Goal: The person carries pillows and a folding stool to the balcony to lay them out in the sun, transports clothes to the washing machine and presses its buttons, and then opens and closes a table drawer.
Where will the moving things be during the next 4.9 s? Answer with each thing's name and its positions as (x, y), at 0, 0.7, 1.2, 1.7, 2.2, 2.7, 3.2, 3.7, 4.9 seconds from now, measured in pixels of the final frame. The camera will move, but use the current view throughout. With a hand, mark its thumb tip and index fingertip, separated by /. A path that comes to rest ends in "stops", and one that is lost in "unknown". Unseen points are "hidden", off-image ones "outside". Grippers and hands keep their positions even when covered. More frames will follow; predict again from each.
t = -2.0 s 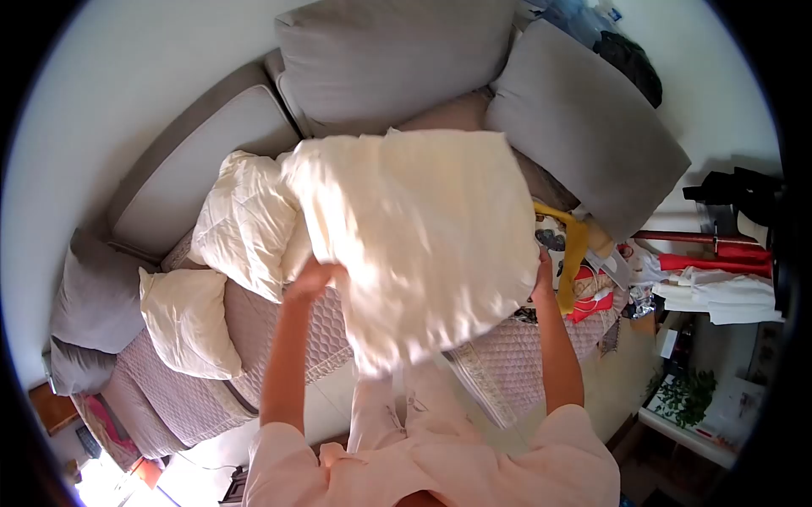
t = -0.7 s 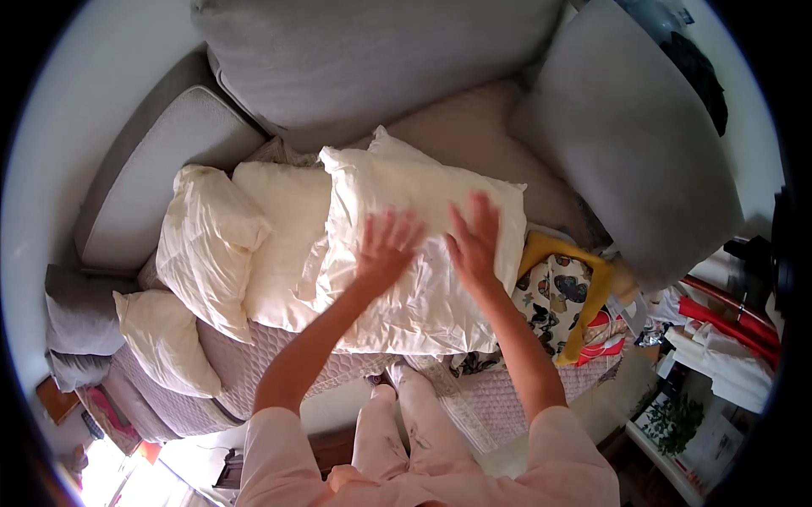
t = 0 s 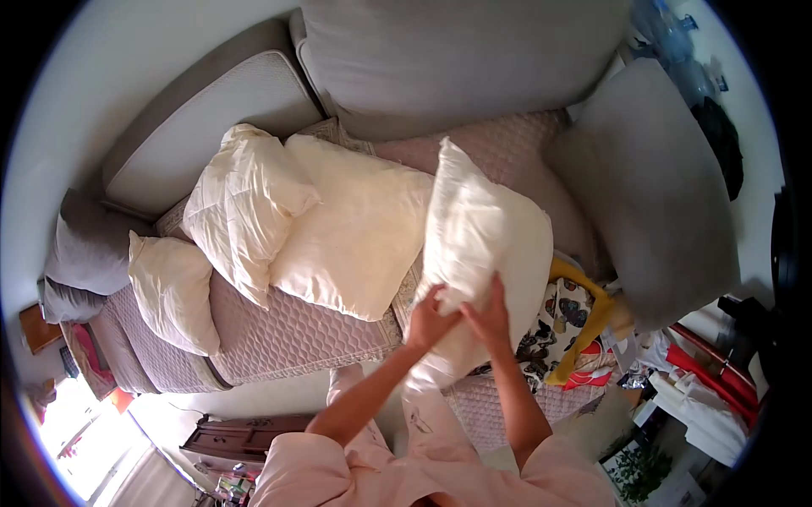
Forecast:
large cream pillow: (520, 266) (452, 298) (298, 280) (355, 264) (386, 284) (388, 286) (449, 486) outside (592, 498)
white square pillow: (459, 228) (372, 261) (337, 293) (307, 321) (305, 244) (300, 222) (386, 384) (431, 439) (514, 444)
left hand: (464, 311)/(444, 287) (276, 336)/(267, 328) (275, 314)/(245, 290) (319, 350)/(305, 331) (315, 336)/(296, 322) (327, 354)/(325, 343) (399, 497)/(402, 479) outside outside/(578, 506)
right hand: (464, 307)/(495, 276) (481, 319)/(483, 305) (389, 265)/(400, 237) (442, 295)/(447, 292) (449, 343)/(453, 340) (448, 380)/(454, 374) (414, 490)/(412, 484) outside (532, 506)/(530, 506)

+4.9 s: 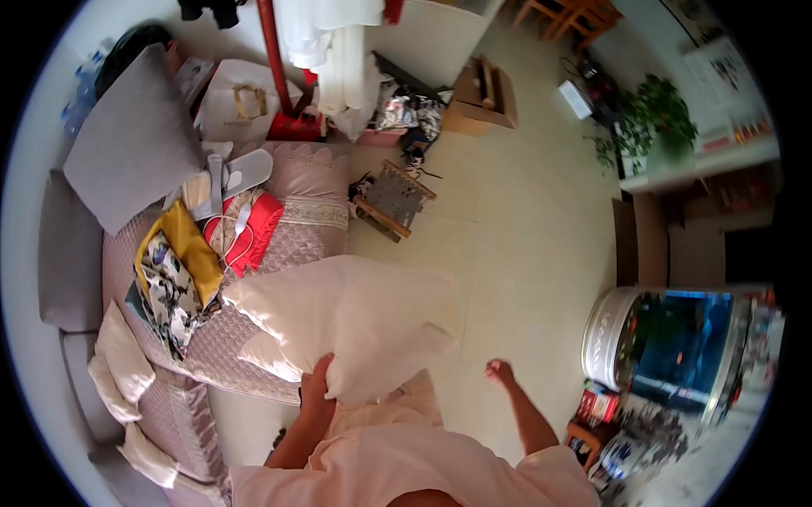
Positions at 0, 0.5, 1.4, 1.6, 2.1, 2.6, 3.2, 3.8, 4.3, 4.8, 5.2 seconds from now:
large cream pillow: (343, 317) (406, 303) (459, 332) (482, 375) (555, 490) outside outside outside hidden hidden hidden
white square pillow: (266, 355) (376, 369) (487, 291) (506, 333) (571, 465) outside outside outside outside outside outside
wooden folding stool with woven seat: (392, 199) (392, 199) (397, 213) (432, 233) (513, 336) (490, 492) outside outside outside outside outside
left hand: (329, 359)/(334, 356) (456, 348)/(431, 352) (523, 356)/(516, 357) (547, 389)/(537, 391) (582, 482)/(574, 480) outside outside outside outside outside outside
right hand: (486, 365)/(485, 367) (446, 192)/(448, 191) (420, 217)/(421, 213) (457, 225)/(457, 224) (532, 331)/(528, 328) (503, 502)/(495, 505) outside outside outside outside outside

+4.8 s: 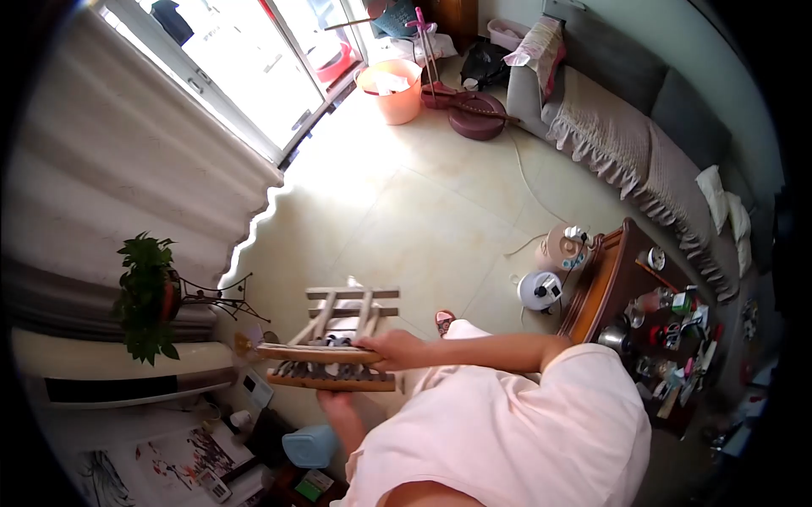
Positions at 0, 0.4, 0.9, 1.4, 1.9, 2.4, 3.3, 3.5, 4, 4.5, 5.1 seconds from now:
white square pillow: (345, 323) (267, 234) (218, 182) (190, 198) (169, 211) (152, 222) (187, 171) (192, 158) (201, 146) (195, 131) hidden
wooden folding stool with woven seat: (336, 349) (264, 262) (220, 205) (180, 193) (160, 223) (158, 227) (192, 183) (196, 171) (202, 160) (195, 143) (179, 118)
beige curtain: (133, 177) (133, 177) (133, 177) (113, 177) (86, 242) (85, 276) (112, 214) stops
sliding glass door: hidden hidden hidden (117, 135) (117, 135) (117, 135) (151, 120) (151, 118) (123, 162) (117, 186) (117, 186)
sliding glass door: (260, 70) (260, 70) (260, 70) (260, 70) (260, 70) (260, 70) (260, 70) (260, 70) (260, 70) (264, 30) (283, 33)
left hand: (318, 372)/(325, 359) (243, 273)/(249, 265) (200, 209)/(206, 203) (167, 196)/(170, 193) (150, 225)/(156, 228) (147, 234)/(153, 235) (179, 187)/(182, 185) (183, 174)/(187, 172) (190, 161)/(195, 157) (184, 147)/(188, 144) (173, 120)/(175, 117)
right hand: (376, 366)/(355, 342) (271, 186)/(263, 177) (161, 57)/(166, 47) (106, 94)/(107, 87) (53, 195)/(51, 194) (66, 237)/(60, 236) (185, 95)/(187, 87) (182, 99)/(183, 90) (156, 132)/(156, 126) (201, 104)/(202, 104) (217, 88)/(218, 86)

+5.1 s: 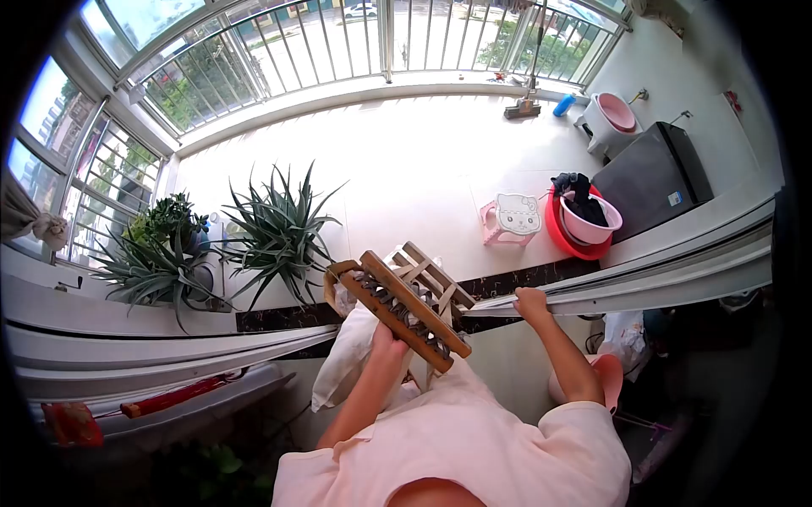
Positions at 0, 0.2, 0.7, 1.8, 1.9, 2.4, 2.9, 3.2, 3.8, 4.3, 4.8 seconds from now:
large cream pillow: (343, 368) (353, 300) (370, 157) (317, 71) (309, 72) (277, 83) (326, 53) (329, 59) (371, 64) (399, 67) (392, 78)
white square pillow: hidden hidden hidden (337, 66) (327, 69) (296, 83) (295, 66) (299, 47) (321, 85) (329, 85) (334, 94)
wooden folding stool with woven seat: (406, 304) (423, 255) (430, 140) (394, 87) (380, 95) (340, 120) (341, 128) stops
sliding glass door: (634, 279) (583, 289) stops
left hand: (390, 308)/(399, 299) (408, 243)/(416, 237) (422, 112)/(428, 109) (310, 78)/(315, 81) (299, 79)/(302, 83) (269, 80)/(268, 85) (291, 61)/(286, 65) (323, 34)/(326, 32) (305, 98)/(301, 101) (328, 94)/(325, 86) (368, 81)/(370, 91)
right hand: (513, 301)/(518, 296) (503, 246)/(504, 242) (446, 115)/(448, 105) (389, 68)/(394, 67) (377, 74)/(382, 74) (344, 101)/(347, 103) (335, 67)/(337, 74) (349, 73)/(351, 82) (389, 46)/(393, 50) (413, 49)/(418, 52) (413, 70)/(414, 76)

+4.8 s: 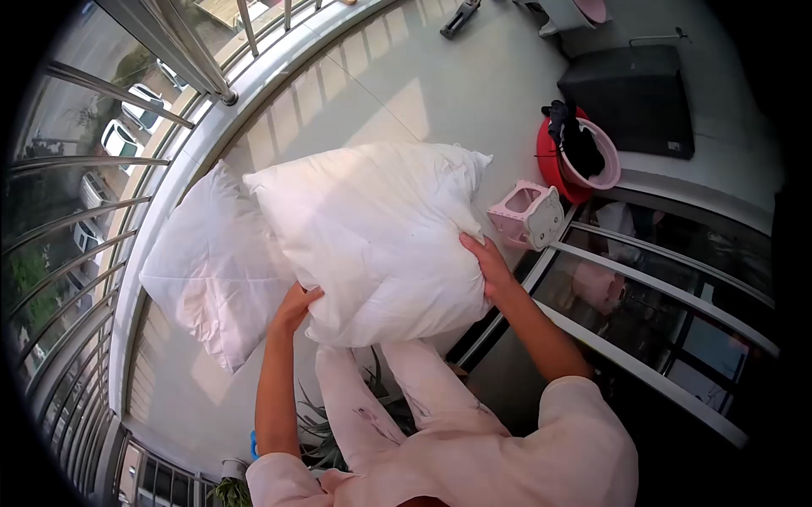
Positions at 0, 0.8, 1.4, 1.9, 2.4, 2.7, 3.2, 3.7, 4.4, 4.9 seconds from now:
large cream pillow: (374, 241) (442, 263) (491, 187) (521, 162) (559, 136) (562, 138) (572, 130) (537, 85) (543, 85) (556, 104)
pink and white plastic step stool: (527, 214) (527, 214) (538, 218) (531, 176) (535, 143) stops
black garment with white label: (581, 147) (581, 147) (581, 147) (581, 147) (581, 147) (582, 152) (599, 143) (540, 139) (539, 149) (563, 127)
left hand: (321, 287)/(319, 270) (470, 269)/(458, 265) (537, 183)/(521, 185) (554, 136)/(543, 142) (609, 143)/(593, 126) (617, 140)/(604, 128) (631, 110)/(615, 110) (601, 68)/(583, 72) (597, 66)/(578, 69) (608, 81)/(591, 87)
right hand: (463, 235)/(453, 227) (538, 258)/(537, 257) (551, 241)/(548, 251) (544, 196)/(545, 198) (593, 165)/(598, 162) (596, 164)/(600, 158) (622, 152)/(617, 145) (560, 147)/(559, 136) (557, 145)/(558, 139) (580, 130)/(579, 126)

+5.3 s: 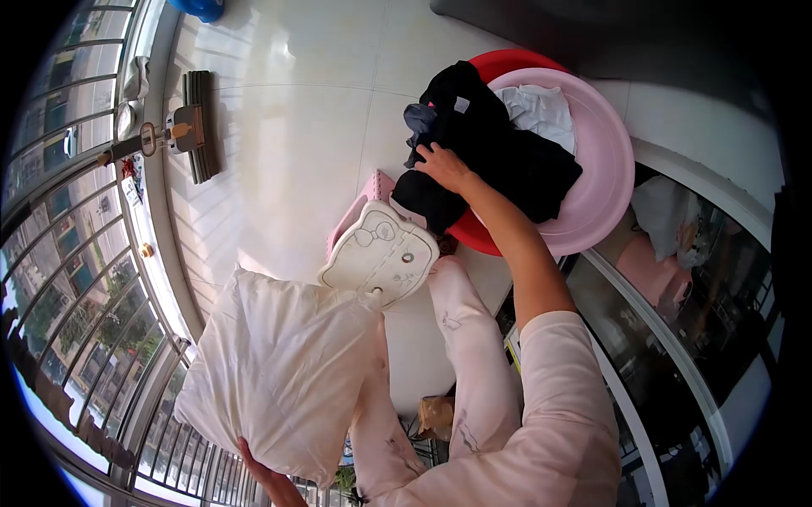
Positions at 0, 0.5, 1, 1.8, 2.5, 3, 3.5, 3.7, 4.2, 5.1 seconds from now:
large cream pillow: (279, 370) (304, 415) (310, 414) (263, 449) (212, 353) (208, 351) (214, 355) (214, 355) (214, 355) hidden
pink and white plastic step stool: (378, 251) (378, 251) (302, 309) (207, 364) hidden hidden hidden hidden hidden hidden
black garment with white label: (457, 139) (523, 170) (473, 198) (473, 198) (473, 198) (473, 198) (473, 198) (473, 198) hidden hidden
left hand: (239, 442)/(253, 426) (271, 493)/(279, 473) (287, 480)/(291, 468) (254, 483)/(257, 470) (225, 390)/(222, 392) (205, 383)/(209, 385) (271, 404)/(266, 403) (332, 430)/(333, 425) (392, 484)/(398, 473) (519, 461)/(519, 457)
right hand: (435, 174)/(422, 165) (513, 196)/(507, 161) (370, 264)/(377, 253) (245, 383)/(252, 368) (190, 348)/(195, 331) (181, 339)/(184, 328) (217, 382)/(208, 380) (255, 421)/(248, 417) (315, 471)/(314, 463) (410, 495)/(410, 493)

